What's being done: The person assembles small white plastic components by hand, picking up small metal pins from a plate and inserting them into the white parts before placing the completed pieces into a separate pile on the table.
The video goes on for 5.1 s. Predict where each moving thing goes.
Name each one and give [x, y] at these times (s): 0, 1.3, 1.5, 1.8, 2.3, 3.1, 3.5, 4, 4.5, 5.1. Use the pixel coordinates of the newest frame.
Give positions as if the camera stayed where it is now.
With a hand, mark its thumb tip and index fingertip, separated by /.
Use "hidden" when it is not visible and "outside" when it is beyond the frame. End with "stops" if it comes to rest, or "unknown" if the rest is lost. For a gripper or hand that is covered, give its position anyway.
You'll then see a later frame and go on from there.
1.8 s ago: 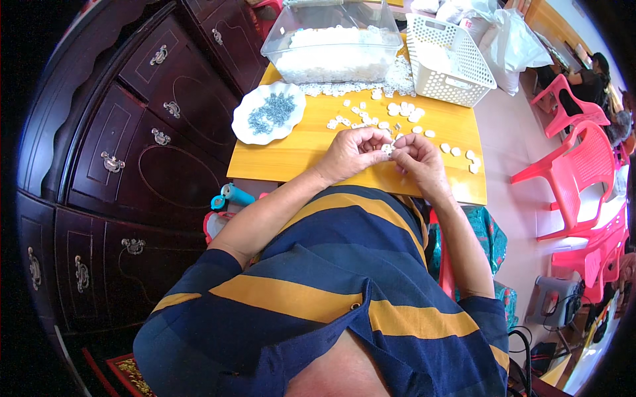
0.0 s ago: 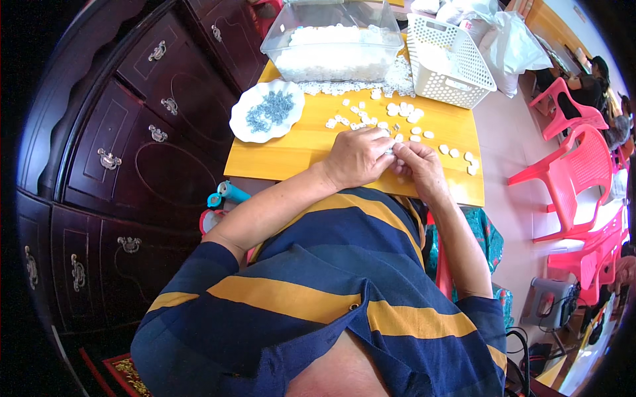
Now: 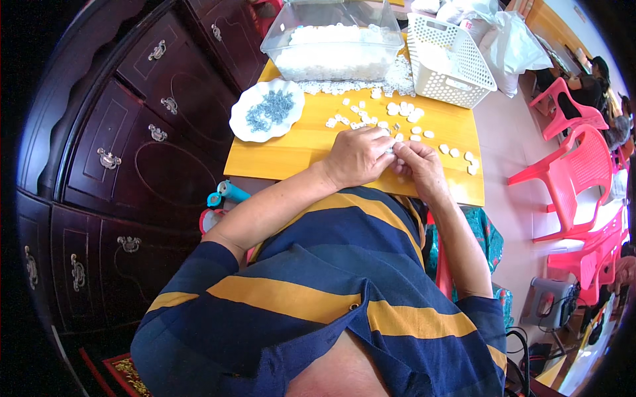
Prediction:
small white plastic piece: [391, 150] [449, 173] [455, 174] [460, 127] stops
left hand: [394, 156]/[393, 145] [307, 160]/[306, 154] [291, 159]/[290, 157] [303, 158]/[302, 151] [358, 163]/[360, 148] [375, 123]/[376, 113] [420, 158]/[420, 156] [414, 155]/[405, 150] [424, 166]/[416, 166] [436, 171]/[420, 138]
right hand: [398, 146]/[394, 157] [455, 176]/[456, 182] [462, 176]/[464, 183] [475, 162]/[478, 167] [508, 157]/[513, 154] [512, 135]/[514, 137] [516, 125]/[519, 129] [532, 130]/[534, 136] [533, 132]/[535, 137] [535, 135]/[536, 139]

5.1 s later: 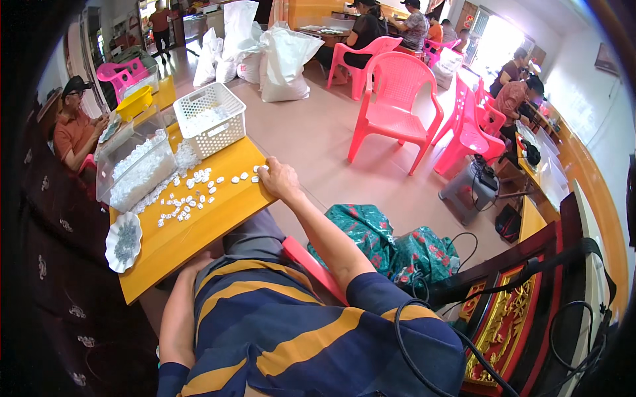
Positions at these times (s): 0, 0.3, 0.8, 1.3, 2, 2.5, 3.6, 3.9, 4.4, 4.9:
left hand: [224, 260]/[206, 243] [225, 264]/[209, 243] [194, 290]/[194, 287] [184, 313]/[185, 304] [189, 295]/[189, 291] [190, 297]/[187, 292] [186, 309]/[184, 301] [184, 310]/[181, 301] [184, 310]/[183, 302] [188, 302]/[184, 291]
right hand: [261, 168]/[272, 165] [258, 171]/[268, 167] [212, 208]/[224, 198] [198, 231]/[209, 219] [204, 216]/[214, 207] [206, 212]/[217, 203] [203, 220]/[214, 211] stops

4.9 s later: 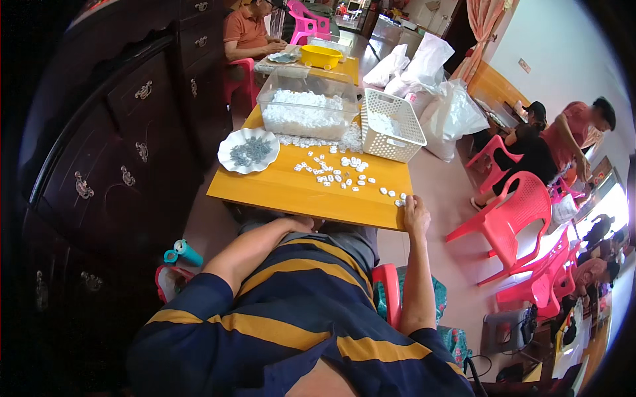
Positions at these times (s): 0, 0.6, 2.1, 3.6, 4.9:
left hand: [315, 235]/[312, 223] [319, 230]/[315, 221] [312, 215]/[313, 211] [309, 221]/[308, 221] [356, 213]/[361, 201]
right hand: [409, 196]/[413, 196] [399, 185]/[405, 180] [339, 176]/[342, 175] [333, 172]/[339, 171] [377, 163]/[382, 164]

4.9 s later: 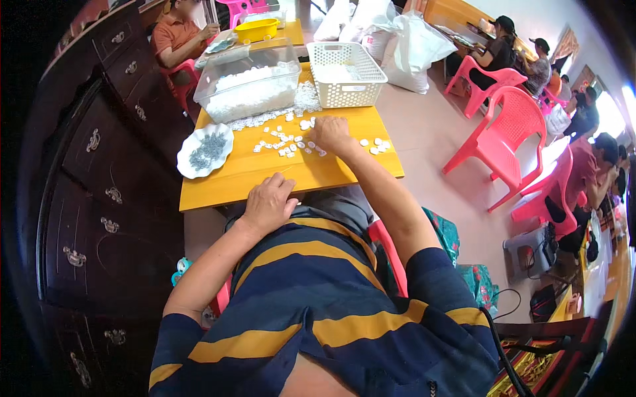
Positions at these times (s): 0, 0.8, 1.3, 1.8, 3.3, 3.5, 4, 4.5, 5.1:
left hand: [294, 203]/[294, 187] [304, 176]/[314, 155] [304, 187]/[313, 166] [300, 211]/[309, 191] [248, 227]/[248, 229] [246, 232]/[247, 234] [235, 246]/[234, 248] [230, 254]/[230, 256] [237, 235]/[238, 237]
right hand: [313, 132]/[321, 130] [337, 117]/[339, 116] [334, 122]/[336, 120] [332, 145]/[334, 142] [285, 197]/[289, 196] [281, 208]/[288, 207] [268, 223]/[276, 220] [261, 232]/[270, 228] [259, 226]/[266, 225]

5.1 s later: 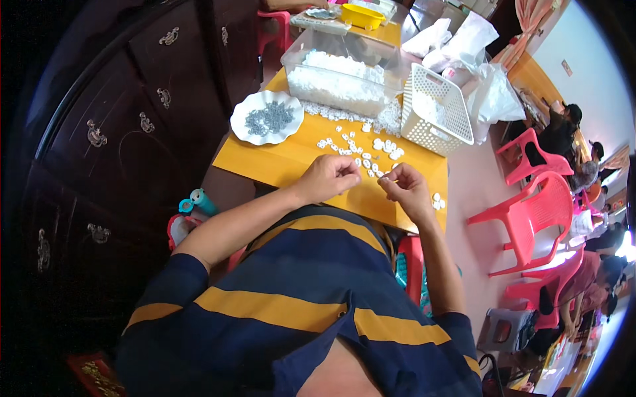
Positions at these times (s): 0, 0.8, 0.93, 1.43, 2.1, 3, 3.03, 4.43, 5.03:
small white plastic piece with metal pin: [383, 178] [393, 191] [393, 191] [393, 190] [391, 188] [400, 185] [402, 185] [411, 180] [402, 181]
small white plastic cap: hidden hidden hidden hidden hidden hidden hidden [418, 183] [402, 176]
left hand: [359, 180]/[356, 181] [411, 182]/[410, 184] [412, 182]/[411, 184] [414, 183]/[412, 185] [413, 184]/[410, 186] [417, 179]/[418, 175] [417, 178]/[418, 173] [414, 183]/[416, 182] [399, 178]/[407, 174]
right hand: [382, 181]/[388, 183] [418, 187]/[416, 187] [418, 187]/[416, 187] [419, 188]/[418, 187] [417, 186]/[416, 187] [427, 186]/[427, 186] [429, 186]/[429, 185] [432, 180]/[431, 179] [418, 181]/[416, 181]

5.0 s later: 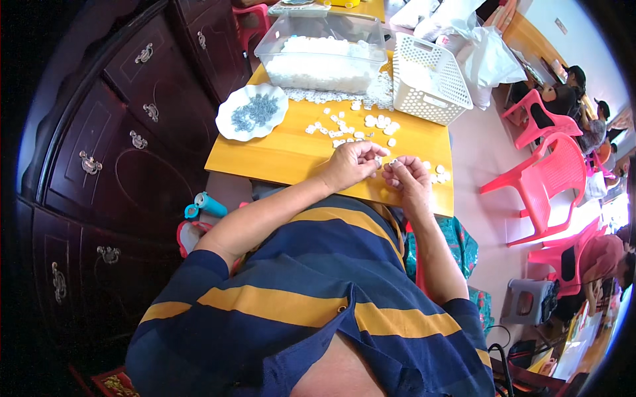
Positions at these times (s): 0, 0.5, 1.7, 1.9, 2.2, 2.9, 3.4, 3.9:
small white plastic piece with metal pin: [394, 162] [382, 169] [368, 174] [363, 173] [362, 175] [360, 177] [370, 186] [406, 183]
small white plastic cap: [379, 160] [371, 163] [365, 175] [361, 173] [360, 175] [359, 177] [369, 187] [405, 183]
left hand: [375, 162]/[385, 156] [369, 166]/[377, 158] [365, 182]/[374, 168] [366, 183]/[367, 165] [362, 183]/[363, 168] [361, 182]/[361, 173] [353, 183]/[353, 175] [352, 182]/[352, 183]
right hand: [397, 163]/[396, 163] [385, 169]/[386, 171] [371, 175]/[368, 178] [369, 172]/[365, 176] [372, 171]/[365, 176] [367, 173]/[361, 182] [377, 182]/[376, 190] [415, 179]/[419, 183]

